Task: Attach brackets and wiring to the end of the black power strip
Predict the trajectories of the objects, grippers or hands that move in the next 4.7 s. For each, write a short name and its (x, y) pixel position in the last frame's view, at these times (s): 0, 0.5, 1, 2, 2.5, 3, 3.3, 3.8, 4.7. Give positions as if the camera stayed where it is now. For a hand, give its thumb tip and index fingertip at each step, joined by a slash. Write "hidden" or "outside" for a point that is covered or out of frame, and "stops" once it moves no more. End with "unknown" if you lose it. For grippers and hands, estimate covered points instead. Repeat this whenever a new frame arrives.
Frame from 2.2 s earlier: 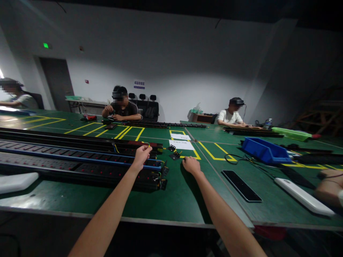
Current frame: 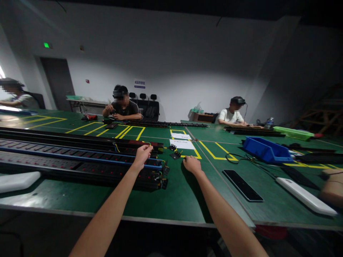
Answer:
short yellow-green ground wire: (149, 146) (149, 146) (150, 147) (151, 148) (156, 144) (154, 148) (155, 150) (156, 148) (156, 152)
left hand: (155, 146)/(152, 150) (155, 147)/(152, 150) (156, 147)/(153, 150) (155, 149)/(156, 149) (156, 146)/(157, 146) (155, 151)/(155, 151) stops

